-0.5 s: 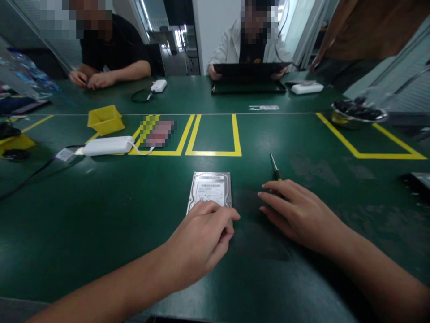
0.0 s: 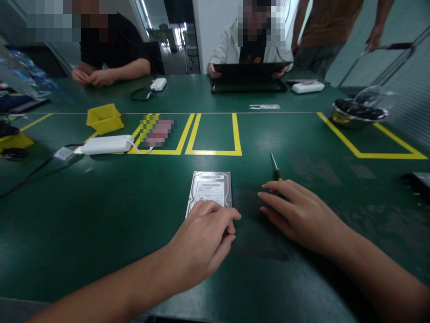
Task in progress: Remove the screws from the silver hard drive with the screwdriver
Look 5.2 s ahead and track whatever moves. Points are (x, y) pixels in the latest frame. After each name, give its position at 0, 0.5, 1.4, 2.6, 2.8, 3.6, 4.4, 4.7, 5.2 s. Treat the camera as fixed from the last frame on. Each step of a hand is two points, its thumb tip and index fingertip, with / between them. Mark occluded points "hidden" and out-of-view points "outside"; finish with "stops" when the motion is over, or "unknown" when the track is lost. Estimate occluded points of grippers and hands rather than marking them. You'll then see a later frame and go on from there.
black and yellow screwdriver: (277, 172) (277, 172) (277, 172) (277, 172) (281, 170) (267, 210) (260, 211) (258, 211) (246, 219)
left hand: (229, 234)/(240, 224) (227, 233)/(237, 225) (228, 232)/(237, 225) (224, 243)/(223, 235) (219, 239)/(223, 236) (219, 243)/(227, 240) stops
right hand: (266, 208)/(260, 197) (268, 208)/(260, 197) (267, 206)/(260, 195) (277, 187)/(274, 176) (288, 175)/(282, 170) (288, 203)/(280, 182) (271, 206)/(266, 188) (269, 208)/(264, 188) (255, 225)/(240, 201)

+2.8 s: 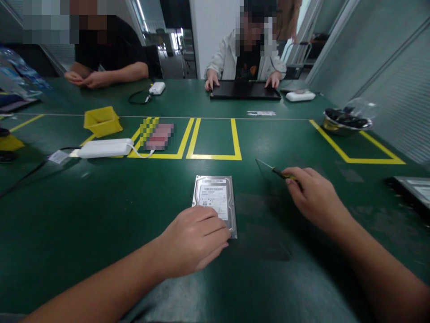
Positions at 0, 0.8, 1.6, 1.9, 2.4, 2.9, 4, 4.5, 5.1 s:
black and yellow screwdriver: (281, 174) (276, 213) (268, 213) (267, 214) (258, 222) (250, 231) (249, 237) (247, 226) (248, 232)
right hand: (288, 180)/(282, 174) (296, 206)/(288, 187) (279, 209)/(274, 192) (277, 211)/(272, 192) (269, 226)/(256, 205) (262, 240)/(247, 233) (268, 237)/(236, 244) (268, 229)/(237, 220) (277, 230)/(246, 235)

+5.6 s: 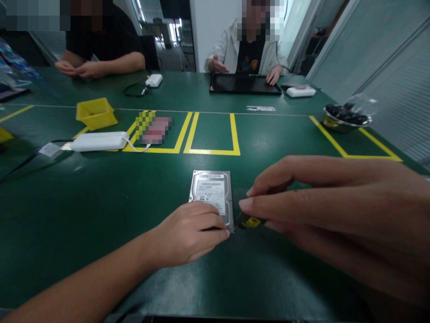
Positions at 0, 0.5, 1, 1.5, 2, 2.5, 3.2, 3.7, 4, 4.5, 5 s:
black and yellow screwdriver: (247, 221) (245, 219) (243, 214) (245, 217) (247, 223) (249, 227) (248, 230) (248, 240) (250, 245) (251, 249) (249, 245)
right hand: (277, 223)/(245, 219) (276, 219)/(244, 220) (276, 217)/(246, 223) (281, 219)/(237, 214) (295, 224)/(252, 226) (288, 234)/(237, 228) (282, 238)/(248, 227) (290, 244)/(251, 249) (286, 242)/(251, 241) (287, 251)/(248, 251) (287, 250)/(238, 235)

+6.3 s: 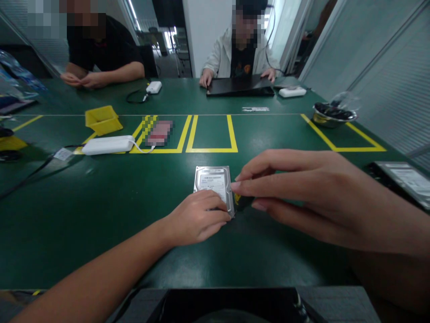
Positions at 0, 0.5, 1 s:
right hand: (262, 206)/(237, 202) (261, 207)/(240, 205) (263, 200)/(247, 204)

